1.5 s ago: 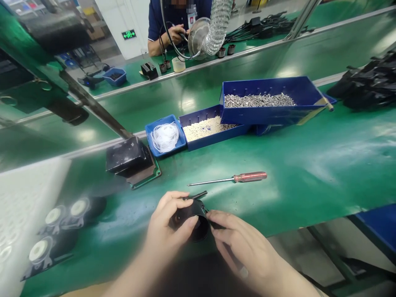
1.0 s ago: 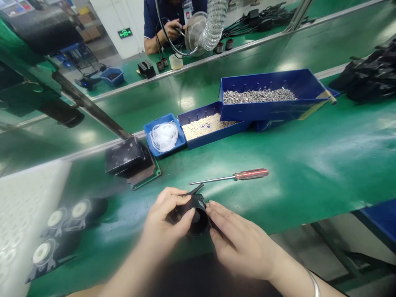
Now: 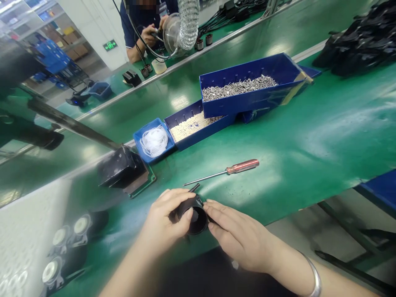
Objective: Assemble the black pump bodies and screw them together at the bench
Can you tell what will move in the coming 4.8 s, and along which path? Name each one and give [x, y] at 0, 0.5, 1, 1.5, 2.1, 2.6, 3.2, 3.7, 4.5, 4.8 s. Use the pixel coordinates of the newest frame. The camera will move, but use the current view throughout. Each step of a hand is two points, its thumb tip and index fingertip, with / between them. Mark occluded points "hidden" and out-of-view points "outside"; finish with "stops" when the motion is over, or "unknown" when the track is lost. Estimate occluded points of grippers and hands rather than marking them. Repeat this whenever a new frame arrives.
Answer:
black tweezers: [215, 231] [218, 227] [229, 229] [223, 232] [223, 229] [222, 227] [226, 229] [230, 230] [244, 220] [235, 234]
left hand: [190, 209]/[196, 197] [191, 205]/[194, 195] [196, 209]/[198, 197] [198, 209]/[200, 198] [189, 202]/[194, 195] [194, 205]/[197, 195] [188, 205]/[192, 193] [195, 211]/[196, 197] [199, 214]/[201, 200] [200, 216]/[200, 199]
right hand: [214, 227]/[209, 226] [218, 225]/[208, 223] [224, 220]/[215, 222] [222, 227]/[215, 225] [222, 228]/[214, 224] [223, 224]/[213, 222] [214, 223]/[208, 223] [223, 223]/[214, 222] [239, 209]/[224, 201] [225, 227]/[220, 230]

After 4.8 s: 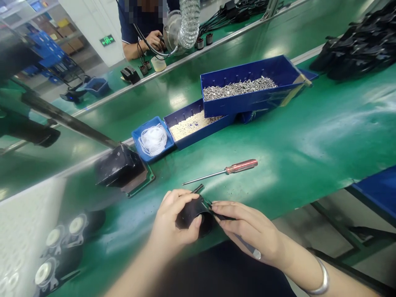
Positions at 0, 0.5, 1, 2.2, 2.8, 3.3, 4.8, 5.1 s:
black round pump body: [196, 214] [197, 214] [197, 215] [184, 207] [186, 213] [192, 216] [186, 215] [190, 216]
black tweezers: [235, 233] [233, 229] hidden [256, 208] [234, 211] [232, 221] [240, 212] [234, 223]
left hand: [200, 215]/[200, 198] [200, 216]/[201, 199] [201, 215]/[201, 199] [181, 197]/[189, 193] [183, 201]/[190, 193] [190, 207]/[193, 196] [182, 201]/[190, 196] [187, 205]/[190, 197]

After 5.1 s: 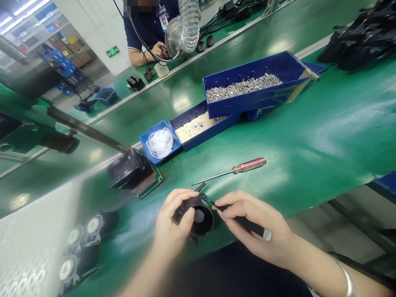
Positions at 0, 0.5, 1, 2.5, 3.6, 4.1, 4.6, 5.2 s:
black round pump body: [199, 215] [201, 214] [204, 213] [203, 215] [205, 218] [205, 219] [198, 230] [191, 287]
black tweezers: [244, 222] [242, 222] [230, 206] [229, 209] [234, 181] [232, 191] [230, 211] [279, 221]
left hand: [196, 205]/[199, 197] [203, 213]/[201, 197] [212, 218]/[209, 200] [209, 218]/[207, 201] [208, 218]/[207, 202] [209, 219]/[205, 202] [185, 222]/[201, 211] outside/[198, 260]
right hand: [229, 218]/[226, 221] [227, 216]/[222, 218] [220, 204]/[219, 207] [222, 205]/[222, 209] [227, 192]/[234, 186] [226, 196]/[231, 195] [215, 211]/[211, 209] [247, 213]/[240, 215]

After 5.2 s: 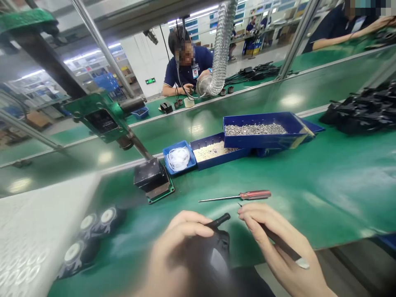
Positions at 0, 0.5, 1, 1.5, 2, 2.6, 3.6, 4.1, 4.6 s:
black round pump body: [207, 256] [229, 231] [313, 207] [380, 187] outside outside stops
black tweezers: [277, 240] [273, 198] [274, 202] [275, 206] stops
left hand: [191, 268]/[212, 242] [221, 218]/[224, 208] unknown
right hand: [251, 225]/[245, 223] [290, 203]/[271, 181] [337, 185]/[314, 173] outside outside [290, 124]/[299, 126] outside outside unknown

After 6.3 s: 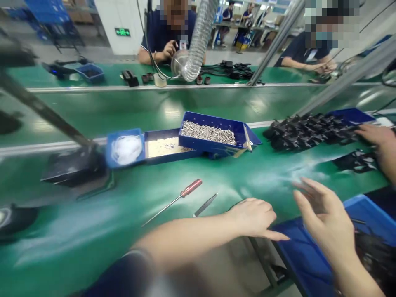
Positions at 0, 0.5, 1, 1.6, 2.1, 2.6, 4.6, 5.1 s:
black tweezers: [205, 205] [218, 191] [261, 178] [257, 168] stops
red-handled screwdriver: [182, 195] [182, 188] [232, 187] [285, 180] [254, 156] hidden [257, 165] [257, 165]
left hand: [291, 246]/[268, 222] [171, 221]/[178, 205] [232, 195]/[235, 188] [244, 182]/[249, 168] [237, 197]/[236, 181] [110, 271]/[109, 233] unknown

